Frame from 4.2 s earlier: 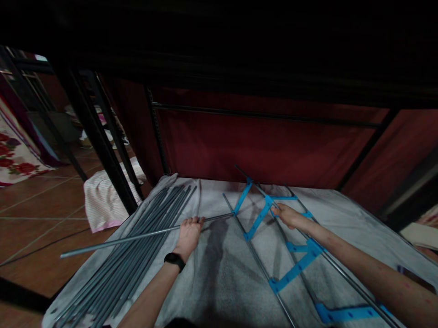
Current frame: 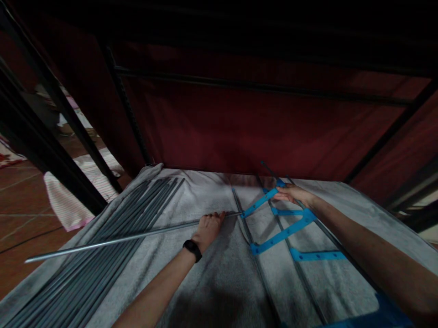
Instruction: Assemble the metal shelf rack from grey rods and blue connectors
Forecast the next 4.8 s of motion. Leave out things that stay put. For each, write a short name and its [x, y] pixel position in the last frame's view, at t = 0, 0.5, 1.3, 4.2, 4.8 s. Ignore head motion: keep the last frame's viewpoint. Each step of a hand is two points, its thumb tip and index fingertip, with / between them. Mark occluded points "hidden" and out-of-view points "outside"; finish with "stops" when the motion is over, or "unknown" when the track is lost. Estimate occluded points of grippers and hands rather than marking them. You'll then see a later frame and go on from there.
grey metal rod: [147, 235] [137, 220] [173, 186] [200, 213] [200, 213]
rack side frame with blue connectors: [302, 261] [302, 262] [302, 261] [307, 265] [307, 269]
left hand: [218, 222]/[225, 214] [224, 219]/[230, 214] [229, 211]/[227, 213] [162, 310]/[177, 292] [211, 282]/[216, 267]
right hand: [275, 189]/[277, 188] [277, 191]/[279, 189] [275, 189]/[275, 190] [277, 181]/[278, 187] [283, 198]/[283, 197]

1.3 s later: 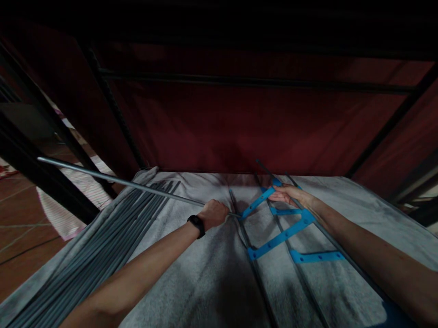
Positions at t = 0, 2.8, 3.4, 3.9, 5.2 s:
grey metal rod: [156, 192] [183, 222] stops
grey metal rod: hidden [179, 300] [173, 305] [175, 318] [167, 285]
rack side frame with blue connectors: [302, 264] [308, 268] [308, 274] [320, 289] [322, 285]
left hand: [224, 213]/[223, 215] [152, 325]/[170, 302] [205, 291]/[211, 274] [206, 305]/[215, 289] [207, 272]/[218, 261]
right hand: [272, 188]/[272, 189] [274, 180]/[275, 186] [279, 197]/[280, 196] [298, 210]/[299, 210] [300, 217]/[298, 218]

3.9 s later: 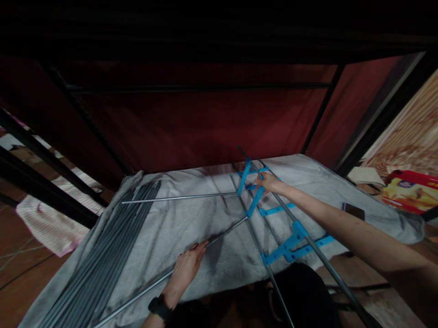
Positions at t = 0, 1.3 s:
grey metal rod: [183, 262] [174, 248]
left hand: [203, 250]/[209, 243] [201, 234]/[208, 228]

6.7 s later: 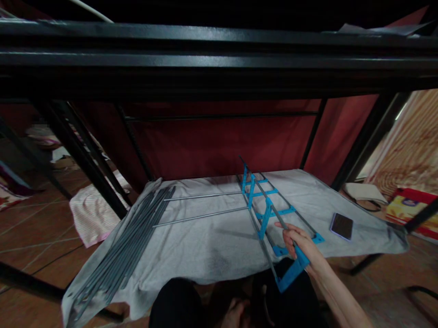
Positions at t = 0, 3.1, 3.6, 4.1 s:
rack side frame with blue connectors: [276, 207] hidden [177, 242] [130, 228]
left hand: [244, 324]/[251, 305] [219, 282]/[223, 278] [128, 259]/[145, 246] [135, 206]/[136, 208]

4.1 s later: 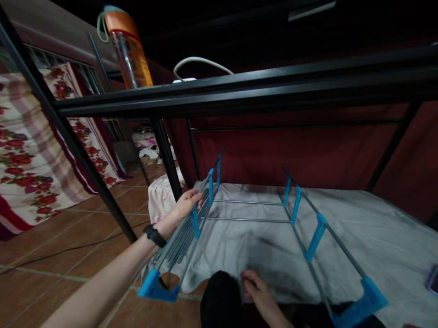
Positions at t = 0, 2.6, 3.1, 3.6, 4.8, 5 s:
rack side frame with blue connectors: [201, 211] hidden hidden hidden [194, 203] [199, 204]
right hand: [244, 278]/[240, 279] [241, 206]/[238, 207] [239, 204]/[236, 205] stops

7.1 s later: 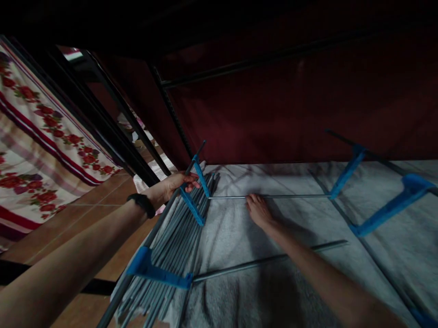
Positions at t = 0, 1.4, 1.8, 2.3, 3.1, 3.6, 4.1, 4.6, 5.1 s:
grey metal rod: [267, 197] [268, 197] [268, 197] [273, 196] [278, 195] [281, 195] [283, 196] stops
grey metal rod: [272, 260] [319, 282] [289, 256] stops
rack side frame with blue connectors: [179, 237] [185, 230] [188, 234] [190, 234] [193, 230] [190, 231] [194, 232] stops
left hand: [197, 182]/[199, 178] [201, 178]/[203, 176] [206, 179]/[204, 180] [209, 180]/[211, 177] [209, 180]/[207, 179] [205, 181]/[207, 176] [210, 180]/[210, 177] [206, 178]/[208, 175] [211, 178]/[210, 176]
right hand: [248, 207]/[245, 204] [296, 259]/[291, 254] [283, 228]/[278, 221] [271, 200]/[267, 198] [275, 199]/[267, 195] [278, 199]/[269, 195] stops

